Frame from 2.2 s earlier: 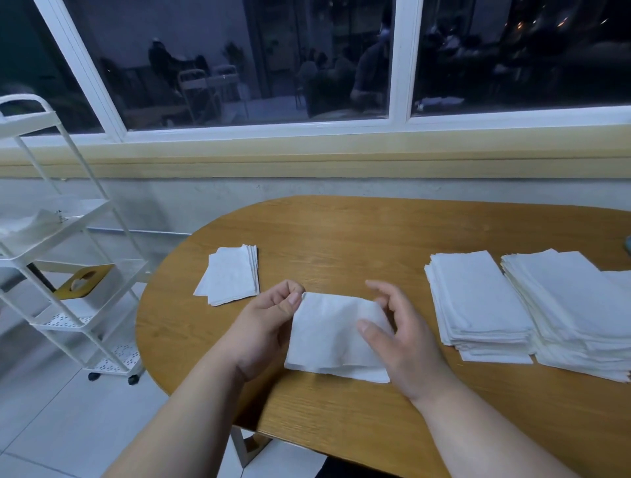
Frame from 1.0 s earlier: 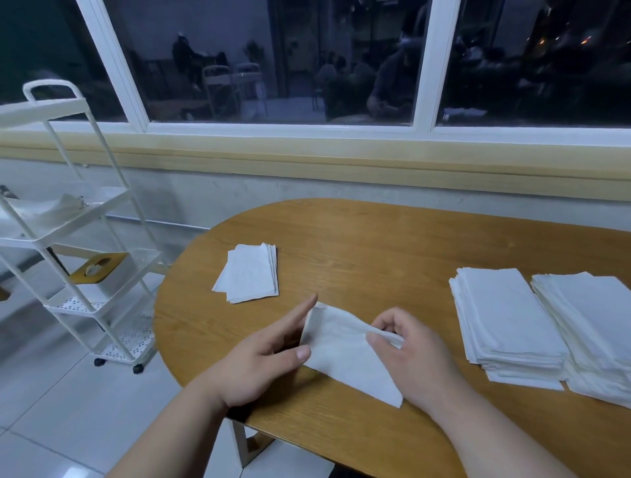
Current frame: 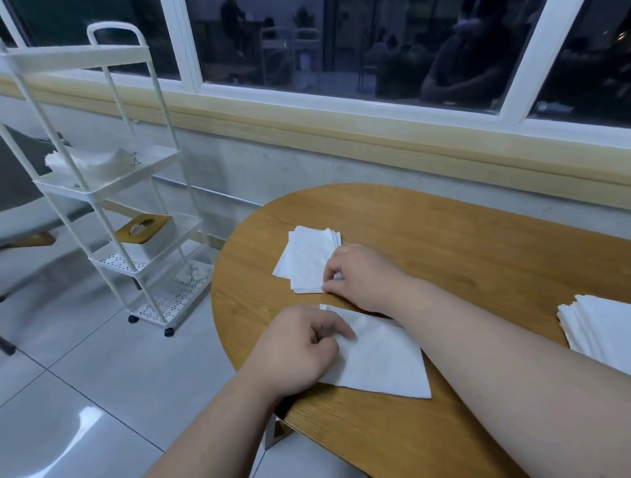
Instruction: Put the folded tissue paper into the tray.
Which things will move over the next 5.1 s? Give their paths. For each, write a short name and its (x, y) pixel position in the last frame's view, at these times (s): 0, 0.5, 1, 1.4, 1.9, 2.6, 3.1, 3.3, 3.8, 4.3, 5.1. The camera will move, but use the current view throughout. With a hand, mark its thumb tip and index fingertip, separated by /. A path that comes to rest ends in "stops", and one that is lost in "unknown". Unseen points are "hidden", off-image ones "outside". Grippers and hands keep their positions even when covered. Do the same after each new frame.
folded white tissue sheet: (373, 353) (368, 337) (362, 328) (357, 342) (357, 363) (367, 378) hidden hidden hidden hidden hidden
folded white tissue sheet: (313, 259) (330, 232) (418, 339) (411, 318) (372, 319) (370, 339) (374, 351) (374, 353) (375, 354) (375, 354) (371, 351)
folded white tissue sheet: hidden hidden (316, 257) (316, 257) (316, 257) (316, 257) (316, 257) (316, 257) (316, 257) (317, 258) (429, 315)
left hand: (326, 341)/(357, 337) (325, 331)/(356, 328) (324, 327)/(354, 333) (349, 315)/(355, 265) (349, 316)/(343, 254) (316, 332)/(350, 324) (324, 334)/(355, 328) (325, 335)/(356, 329) (328, 335)/(357, 331) (331, 334)/(357, 333) (334, 335)/(356, 333)
right hand: (322, 284)/(325, 285) (360, 232)/(365, 242) (465, 323)/(473, 297) (453, 321)/(459, 287) (419, 325)/(421, 303) (412, 278)/(407, 261) (313, 292)/(314, 276) (319, 283)/(317, 285) (329, 278)/(330, 285) (329, 285)/(333, 288) (462, 292)/(470, 310)

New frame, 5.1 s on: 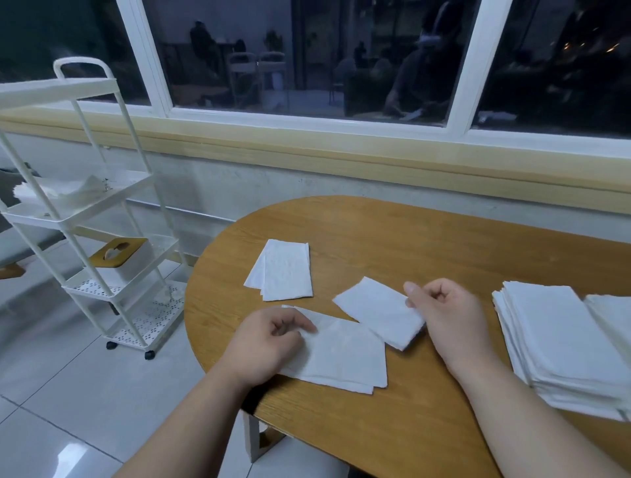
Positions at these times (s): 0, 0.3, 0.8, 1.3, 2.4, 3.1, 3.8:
folded white tissue sheet: (333, 348) (352, 346) hidden hidden hidden hidden hidden
folded white tissue sheet: (382, 310) (438, 320) (371, 348) (386, 377) (573, 327) (586, 331) (586, 331)
left hand: (296, 335)/(316, 331) (310, 331)/(333, 314) (334, 307)/(339, 276) (351, 342)/(368, 295) (535, 291)/(521, 244) (283, 295)/(280, 275) (274, 291)/(272, 277)
right hand: (406, 287)/(414, 303) (459, 319)/(447, 295) (405, 346)/(397, 327) (413, 355)/(415, 346) (620, 333)/(622, 320) (355, 311)/(355, 313) (313, 284)/(322, 293)

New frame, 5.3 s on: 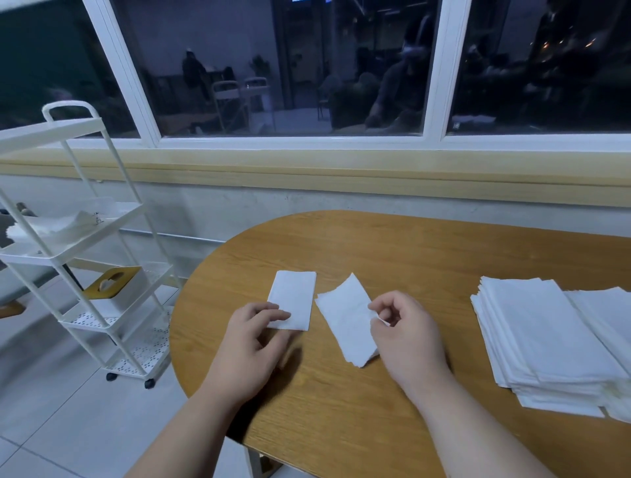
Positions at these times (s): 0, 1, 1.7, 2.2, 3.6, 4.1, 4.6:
folded white tissue sheet: (350, 317) (337, 377) (344, 387) (347, 384) hidden hidden hidden
folded white tissue sheet: hidden (355, 315) (367, 311) (392, 313) (340, 386) (340, 385) (334, 391)
left hand: (287, 331)/(291, 315) (307, 367)/(329, 356) (302, 384)/(331, 373) (310, 367)/(332, 337) (323, 373)/(335, 363) (300, 371)/(326, 360) (294, 377)/(323, 365)
right hand: (381, 323)/(368, 314) (390, 333)/(382, 326) (395, 317)/(399, 325) (419, 309)/(410, 294) (377, 384)/(368, 379) (357, 329)/(351, 331) (307, 312)/(324, 312)

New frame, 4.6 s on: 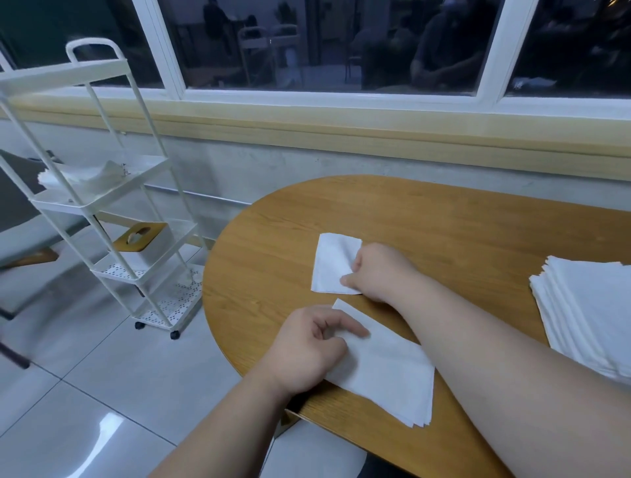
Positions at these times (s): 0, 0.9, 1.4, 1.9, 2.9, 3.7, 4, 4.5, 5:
folded white tissue sheet: (380, 363) (441, 367) (430, 397) (406, 405) hidden hidden hidden hidden hidden
folded white tissue sheet: (336, 263) (488, 332) (458, 363) (431, 370) (442, 402) (436, 395) (502, 379) outside outside
left hand: (336, 345)/(368, 336) (410, 338)/(420, 344) (415, 331)/(418, 295) (403, 355)/(408, 294) (382, 345)/(403, 299) (400, 330)/(404, 296) (468, 345)/(449, 284) (608, 261)/(608, 215) outside
right hand: (345, 279)/(364, 280) (512, 358)/(489, 324) (505, 382)/(481, 388) (477, 399)/(466, 410) (425, 362)/(437, 375) (414, 333)/(423, 341) (503, 320)/(510, 323) outside outside

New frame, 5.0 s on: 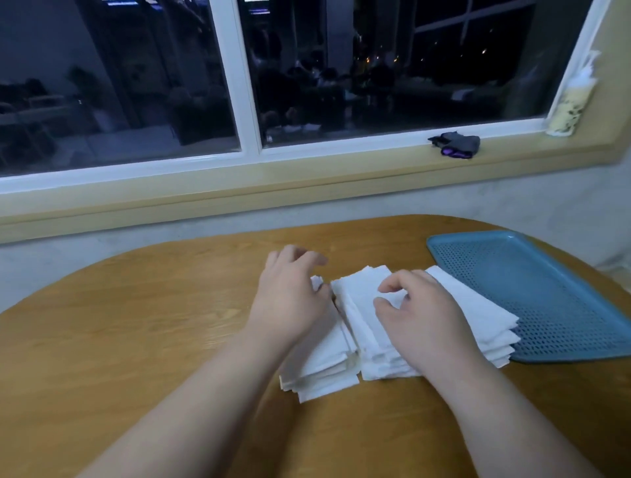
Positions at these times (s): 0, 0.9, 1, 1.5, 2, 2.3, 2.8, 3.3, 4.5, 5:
blue perforated tray: (527, 291) (527, 291) (530, 303) outside (528, 307) (420, 296) (242, 316) (116, 395) (105, 428) (105, 428)
thick stack of folded white tissues: (320, 350) (320, 350) (320, 350) (320, 350) (320, 350) (320, 350) (320, 350) (320, 350) (320, 350) (318, 334)
left hand: (323, 280)/(326, 259) (577, 316)/(573, 292) (575, 315)/(570, 292) (604, 313)/(601, 276) (475, 258)/(445, 218) (342, 264)/(330, 231) (100, 317)/(89, 275) outside (281, 359)/(273, 327) (312, 341)/(302, 302)
right hand: (378, 296)/(378, 291) (610, 344)/outside outside outside outside (596, 288)/(579, 275) (340, 282)/(323, 274) (190, 358)/(201, 357) (354, 374)/(341, 374) (365, 367)/(357, 349)

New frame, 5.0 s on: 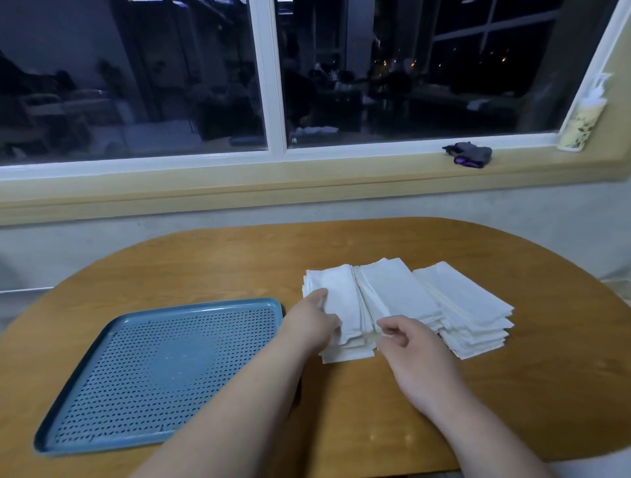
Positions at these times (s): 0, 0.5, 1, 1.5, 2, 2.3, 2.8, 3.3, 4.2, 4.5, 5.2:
thick stack of folded white tissues: (338, 310) (347, 375) (354, 447) (353, 456) (224, 387) (134, 367) (119, 364) (94, 362) stops
thick stack of folded white tissues: (396, 296) (396, 296) (396, 296) (396, 296) (396, 296) (396, 296) (396, 296) (396, 296) (394, 288) (386, 311) (374, 396)
left hand: (334, 316)/(324, 285) (335, 392)/(335, 339) outside/(338, 400) outside/(335, 418) (182, 443)/(188, 366) (81, 399)/(90, 342) (62, 384)/(85, 337) (142, 345)/(152, 308) (399, 304)/(380, 281) (379, 338)/(374, 303) (356, 394)/(358, 371)
right hand: (379, 335)/(372, 321) (363, 366)/(365, 323) (375, 460)/(356, 412) outside/(355, 433) (243, 416)/(221, 374) (138, 380)/(120, 343) (103, 373)/(102, 340) (214, 341)/(207, 321) (409, 308)/(388, 308) (400, 327)/(380, 306) (393, 413)/(386, 383)

